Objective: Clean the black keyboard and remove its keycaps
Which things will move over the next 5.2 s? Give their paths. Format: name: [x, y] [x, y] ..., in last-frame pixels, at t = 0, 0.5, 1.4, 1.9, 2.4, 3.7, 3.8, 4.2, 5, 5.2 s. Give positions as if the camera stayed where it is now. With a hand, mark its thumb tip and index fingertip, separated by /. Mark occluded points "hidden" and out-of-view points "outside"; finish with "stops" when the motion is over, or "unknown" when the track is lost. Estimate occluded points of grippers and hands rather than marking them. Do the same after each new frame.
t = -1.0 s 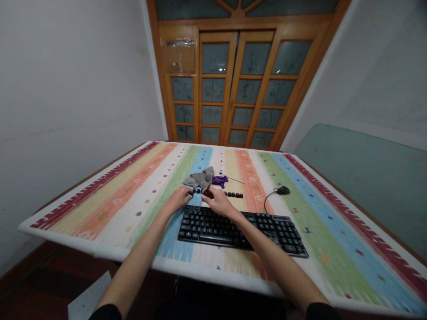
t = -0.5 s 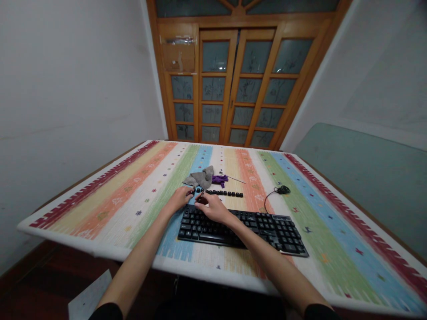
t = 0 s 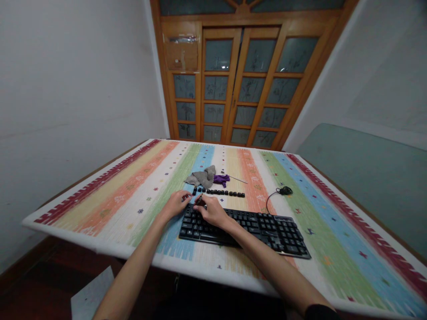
dark brown keycap puller tool: [199, 201] [192, 198] [204, 190] [206, 190] [209, 190] [206, 201] [206, 202] [201, 202] [198, 197] [198, 195]
left hand: [192, 198]/[193, 197] [190, 202]/[191, 203] [192, 203]/[194, 200] [200, 205]/[199, 204] [198, 201]/[198, 200] [197, 194]/[198, 194] [196, 194]/[198, 193] [195, 198]/[197, 199] [192, 204]/[195, 203] [192, 204]/[195, 204]
right hand: [195, 208]/[194, 205] [189, 205]/[190, 204] [199, 194]/[198, 194] [202, 194]/[201, 194] [205, 196]/[204, 195] [201, 207]/[200, 205] [200, 208]/[199, 205] [199, 209]/[197, 206] [195, 205]/[195, 202] [196, 202]/[194, 201]

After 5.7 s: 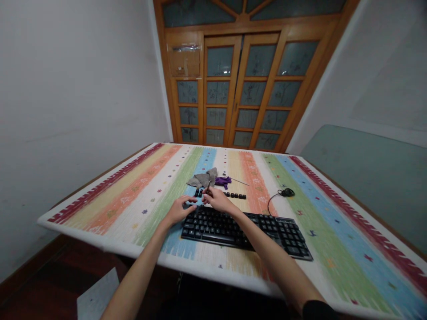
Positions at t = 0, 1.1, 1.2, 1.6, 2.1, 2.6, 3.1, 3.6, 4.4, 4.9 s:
dark brown keycap puller tool: [208, 192] [216, 192] [217, 193] [217, 195] [214, 201] [212, 202] [212, 207] [203, 198] [213, 192] [215, 193]
black keycap: [204, 204] [206, 202] [205, 197] stops
left hand: [196, 206]/[197, 203] [204, 203]/[203, 203] [203, 199]/[202, 199] [203, 197]/[204, 196] [203, 197]/[204, 196] [202, 197]/[204, 195] [198, 201]/[200, 201] [196, 204]/[199, 203] [205, 209]/[205, 206] [209, 210]/[207, 207]
right hand: [204, 196]/[203, 196] [212, 197]/[210, 196] [213, 197]/[212, 195] [213, 200]/[212, 199] [209, 207]/[207, 205] [207, 208]/[205, 206] [206, 211]/[204, 210] [200, 205]/[199, 203] [208, 196]/[206, 196] [211, 198]/[209, 196]

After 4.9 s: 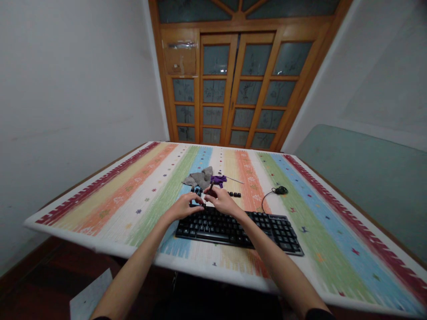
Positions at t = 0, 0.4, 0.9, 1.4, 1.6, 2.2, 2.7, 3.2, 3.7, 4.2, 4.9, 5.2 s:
dark brown keycap puller tool: [210, 192] [213, 193] [214, 196] [213, 202] [212, 203] [211, 204] [203, 198] [210, 192] [213, 192] [219, 192] [222, 196] [218, 202]
black keycap: [204, 204] [204, 204] [201, 193] [201, 194] stops
black keycap: hidden hidden hidden hidden hidden hidden hidden [206, 205] [208, 207] [209, 202] [206, 194] [207, 195]
left hand: [203, 209]/[202, 206] [203, 207]/[201, 205] [201, 197]/[201, 196] [201, 197]/[202, 196] [201, 196]/[202, 196] [196, 201]/[197, 200] [192, 207]/[195, 202] [196, 207]/[197, 204] [207, 209]/[205, 207] [207, 204]/[207, 202] [206, 197]/[206, 196] [206, 197]/[207, 197]
right hand: [206, 197]/[204, 195] [208, 197]/[206, 194] [210, 202]/[207, 199] [208, 208]/[205, 205] [207, 209]/[204, 206] [206, 209]/[203, 207] [201, 205]/[199, 204] [206, 199]/[205, 199] [209, 198]/[207, 196] [215, 197]/[212, 196] [217, 201]/[214, 199] [213, 207]/[210, 205]

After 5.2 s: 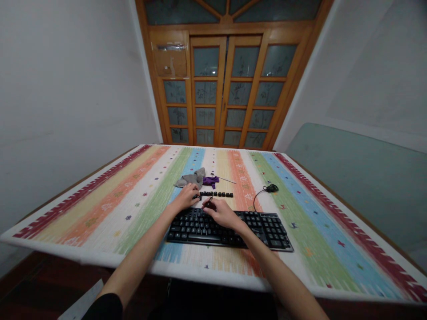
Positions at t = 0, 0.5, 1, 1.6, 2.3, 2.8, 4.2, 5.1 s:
dark brown keycap puller tool: [209, 204] [208, 206] [205, 209] [202, 199] [209, 194] [211, 195] [213, 204] [206, 208]
black keycap: hidden hidden hidden hidden [202, 208] [203, 207] [204, 197] [203, 199]
left hand: [198, 199]/[199, 198] [196, 199]/[199, 196] [185, 206]/[188, 205] [182, 207]/[186, 206] [201, 212]/[200, 209] [203, 211]/[202, 210] [203, 199]/[203, 198] [188, 206]/[190, 206]
right hand: [205, 208]/[202, 207] [203, 212]/[201, 210] [202, 213]/[199, 212] [199, 204]/[197, 206] [204, 200]/[201, 198] [206, 201]/[203, 199] [208, 211]/[205, 208] [205, 214]/[201, 211]

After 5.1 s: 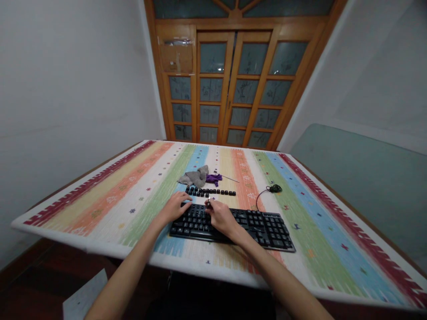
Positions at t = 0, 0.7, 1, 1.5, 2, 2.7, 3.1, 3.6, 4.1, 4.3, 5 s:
dark brown keycap puller tool: [208, 205] [207, 206] [208, 198] [212, 194] [218, 190] [221, 191] [230, 191] [225, 197] [221, 202] stops
black keycap: hidden hidden hidden [208, 207] [210, 203] [213, 201] [212, 191] [210, 194] stops
left hand: [191, 202]/[193, 203] [187, 206]/[189, 207] [187, 207]/[189, 207] [187, 207]/[189, 207] [196, 203]/[197, 201] [212, 205]/[213, 203] [213, 195]/[212, 194] [210, 197]/[210, 196] stops
right hand: [208, 211]/[204, 208] [207, 211]/[202, 207] [206, 204]/[205, 202] [208, 198]/[208, 199] [214, 194]/[212, 193] [217, 195]/[214, 193] [224, 193]/[223, 192] [220, 201]/[218, 199] [217, 205]/[214, 203] stops

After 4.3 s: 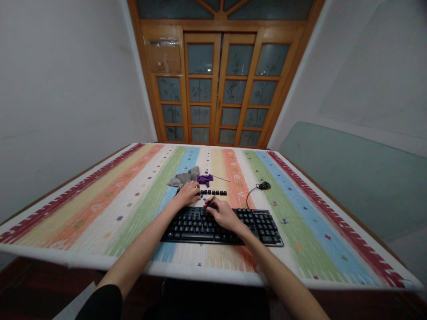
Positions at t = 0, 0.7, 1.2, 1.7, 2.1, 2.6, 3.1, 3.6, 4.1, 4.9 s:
dark brown keycap puller tool: [211, 204] [211, 204] [210, 204] [210, 204] [211, 206] [202, 200] [204, 194] [211, 192] [216, 194] [218, 204]
black keycap: hidden hidden hidden hidden hidden hidden [202, 208] [205, 207] [208, 205] [205, 197]
left hand: [200, 198]/[200, 196] [200, 198]/[200, 195] [200, 197]/[200, 196] [200, 196]/[200, 193] [194, 211]/[195, 208] [200, 224]/[198, 218] [200, 221]/[199, 216] [204, 211]/[204, 206] [206, 207]/[207, 205] [204, 198]/[203, 196]
right hand: [207, 208]/[204, 206] [206, 209]/[204, 207] [206, 209]/[203, 207] [206, 209]/[203, 207] [206, 210]/[204, 208] [200, 208]/[197, 205] [203, 200]/[200, 201] [207, 197]/[204, 196] [213, 199]/[210, 196] [214, 209]/[209, 206]

